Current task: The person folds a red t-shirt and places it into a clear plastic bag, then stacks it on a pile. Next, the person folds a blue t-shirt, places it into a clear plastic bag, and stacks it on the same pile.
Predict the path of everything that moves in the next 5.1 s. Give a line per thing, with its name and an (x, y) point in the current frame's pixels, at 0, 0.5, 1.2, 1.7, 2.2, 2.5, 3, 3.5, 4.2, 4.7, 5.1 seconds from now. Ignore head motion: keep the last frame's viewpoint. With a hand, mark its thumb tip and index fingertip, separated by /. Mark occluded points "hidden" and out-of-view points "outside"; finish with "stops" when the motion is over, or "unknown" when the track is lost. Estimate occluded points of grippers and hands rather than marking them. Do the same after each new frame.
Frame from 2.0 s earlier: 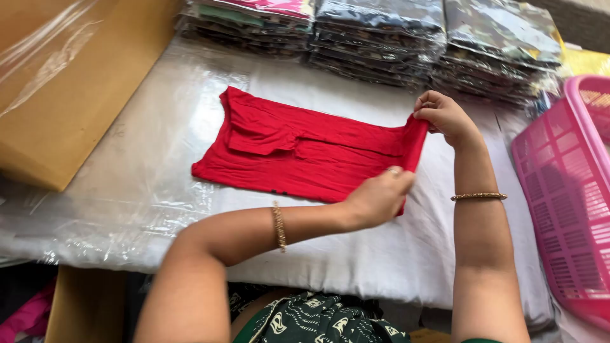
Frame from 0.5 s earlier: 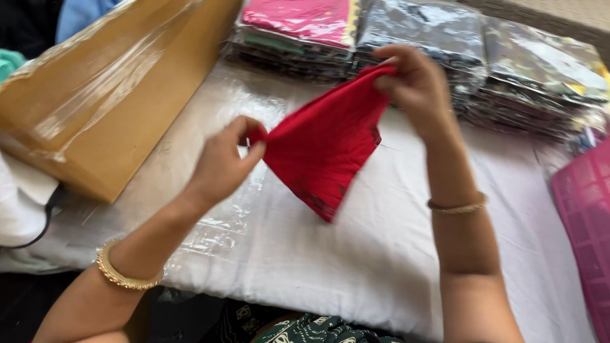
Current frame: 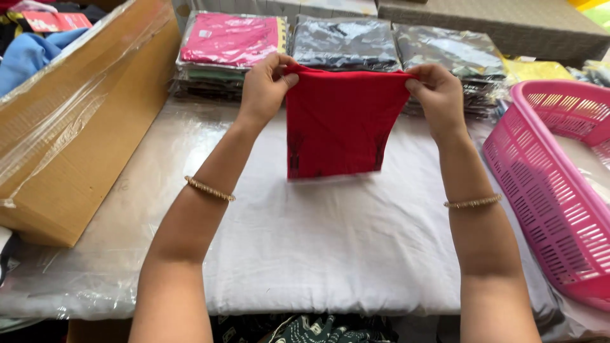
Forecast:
red t-shirt: (339, 122) (335, 170) (335, 170) (336, 172) (333, 170) (339, 157) (409, 166) (420, 164) (459, 141) (405, 160) (400, 155)
clear plastic bag: hidden hidden hidden hidden hidden hidden (189, 186) (267, 134) (320, 180) (309, 165) (308, 169)
left hand: (295, 76)/(295, 64) (300, 199)/(302, 186) (336, 148)/(327, 131) (308, 199)/(302, 178) (308, 183)/(302, 176) (350, 200)/(344, 187) (187, 182)/(164, 168) (251, 139)/(259, 130) (336, 216)/(344, 192) (334, 207)/(334, 198) (331, 208)/(339, 203)
right hand: (407, 85)/(406, 74) (404, 196)/(395, 179) (338, 149)/(342, 132) (373, 195)/(375, 182) (365, 170)/(371, 152) (329, 170)/(343, 169) (413, 161)/(408, 157) (426, 154)/(420, 150) (461, 145)/(462, 138) (421, 185)/(418, 174) (417, 182)/(417, 172)

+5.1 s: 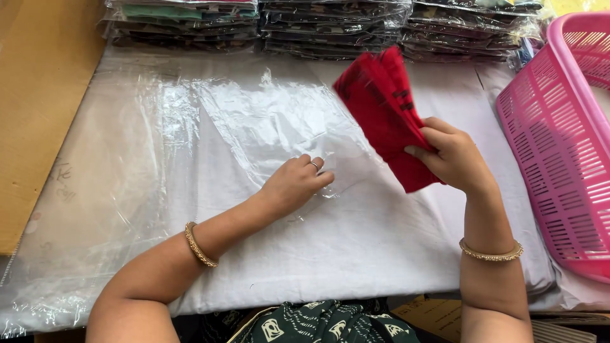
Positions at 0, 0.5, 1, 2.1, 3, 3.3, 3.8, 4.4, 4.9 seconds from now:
red t-shirt: (391, 119) (368, 197) (348, 192) (330, 143) (333, 146) (344, 143) (341, 140) (343, 136) (328, 131)
clear plastic bag: (284, 133) (273, 127) (289, 130) (342, 150) (349, 153) (352, 148) (351, 150) (349, 146) (336, 143)
left hand: (311, 178)/(320, 173) (290, 158)/(320, 126) (315, 178)/(353, 144) (374, 230)/(397, 212) (370, 223)/(398, 203) (369, 227)/(393, 203) (370, 237)/(391, 218) (366, 243)/(387, 221) (365, 238)/(386, 219)
right hand: (409, 149)/(410, 138) (394, 212)/(378, 204) (354, 186)/(351, 177) (344, 150)/(342, 140) (348, 156)/(350, 149) (379, 155)/(377, 137) (350, 122)/(352, 103) (345, 186)/(350, 182) (326, 182)/(314, 155)

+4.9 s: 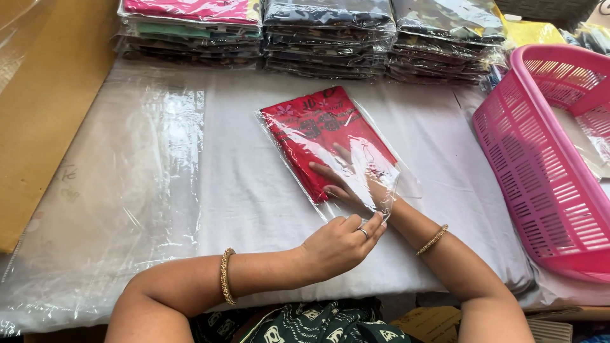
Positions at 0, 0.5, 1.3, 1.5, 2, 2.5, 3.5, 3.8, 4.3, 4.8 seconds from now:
red t-shirt: (327, 141) (332, 142) (321, 147) (321, 147) (318, 139) (286, 114) (310, 146) (311, 144) (312, 148) (306, 142)
clear plastic bag: (334, 152) (341, 157) (327, 160) (327, 160) (321, 151) (284, 124) (310, 155) (311, 145) (312, 148) (306, 142)
left hand: (361, 241)/(381, 223) (346, 166)/(340, 137) (290, 282)/(306, 266) (292, 197)/(293, 187) (303, 153)/(287, 118) (361, 135)/(368, 90) (258, 216)/(271, 209) (265, 169)/(260, 176) (263, 165)/(258, 163) (296, 190)/(305, 172)
right hand: (323, 191)/(312, 165) (378, 264)/(370, 231) (339, 158)/(330, 139) (346, 184)/(334, 154) (341, 183)/(331, 157) (425, 130)/(404, 131) (366, 213)/(357, 207) (370, 174)/(365, 181) (362, 167)/(359, 177) (346, 169)/(348, 149)

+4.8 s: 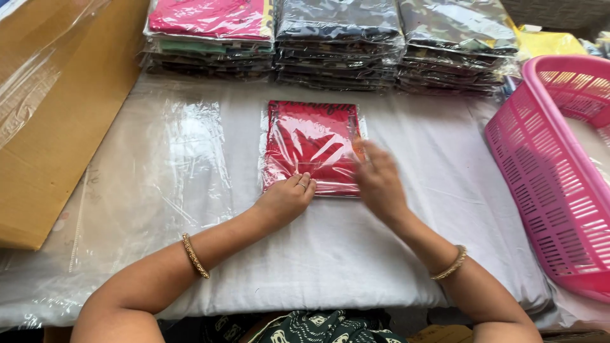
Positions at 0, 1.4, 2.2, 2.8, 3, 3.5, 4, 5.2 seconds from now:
red t-shirt: (313, 149) (316, 154) (316, 154) (321, 152) (312, 148) (329, 111) (322, 105) outside
clear plastic bag: (313, 149) (316, 154) (316, 154) (321, 152) (312, 148) (329, 111) (322, 103) outside
left hand: (302, 195)/(311, 178) (315, 123)/(309, 104) (306, 118)/(288, 100) (307, 116)/(289, 100) (301, 113)/(284, 97) (264, 124)/(302, 41) (254, 36)/(254, 19) (223, 159)/(218, 136)
right hand: (351, 175)/(353, 155) (321, 132)/(324, 114) (334, 121)/(337, 108) (349, 194)/(340, 182) (357, 177)/(353, 169) (403, 82)/(396, 75) (398, 88)/(394, 79) (273, 15)/(276, 13)

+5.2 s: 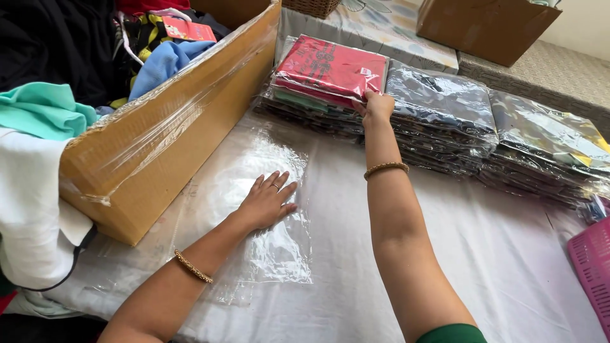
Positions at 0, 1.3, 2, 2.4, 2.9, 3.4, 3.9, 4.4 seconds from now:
red t-shirt: (332, 70) (342, 89) stops
clear plastic bag: (332, 70) (342, 89) stops
blue t-shirt: (167, 63) (202, 52) (412, 238) (409, 239) (411, 233) (383, 172) (415, 205) (406, 234)
stack of clear plastic bags: (243, 210) (243, 210) (243, 210) (222, 203) (258, 218) (258, 218) (258, 218) (225, 202)
left hand: (296, 206)/(294, 184) (445, 45)/(470, 25) (326, 234)/(336, 203) (231, 223)/(240, 188) (371, 197)/(381, 169) (320, 101)/(322, 101) (324, 118)/(312, 96) (227, 194)/(218, 169)
right hand: (367, 90)/(369, 88) (439, 209)/(439, 181) (560, 233)/(572, 221) (418, 244)/(408, 225) (385, 186)/(384, 177) (505, 227)/(508, 213) (550, 215)/(558, 207) (516, 238)/(515, 215)

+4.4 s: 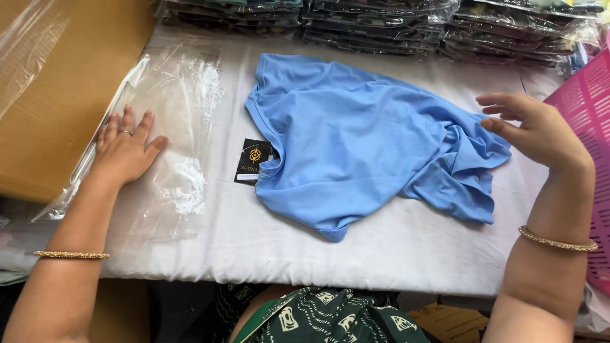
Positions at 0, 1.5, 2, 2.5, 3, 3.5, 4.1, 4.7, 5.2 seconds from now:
blue t-shirt: (367, 143) (361, 138) (366, 106) (371, 80) (354, 131) (346, 143) (346, 152) (346, 126) (350, 127)
left hand: (166, 138)/(149, 112) (242, 173)/(250, 164) (157, 7)/(166, 16) (172, 63)/(188, 63) (225, 206)/(209, 166) (207, 201)/(205, 176) (193, 248)/(210, 235) (196, 141)/(193, 124) (206, 149)/(208, 145)
right hand: (482, 123)/(483, 97) (481, 174)/(486, 168) (577, 65)/(579, 55) (592, 129)/(601, 117) (493, 215)/(489, 195) (504, 223)/(497, 207) (521, 226)/(515, 216) (488, 163)/(487, 158) (502, 180)/(501, 170)

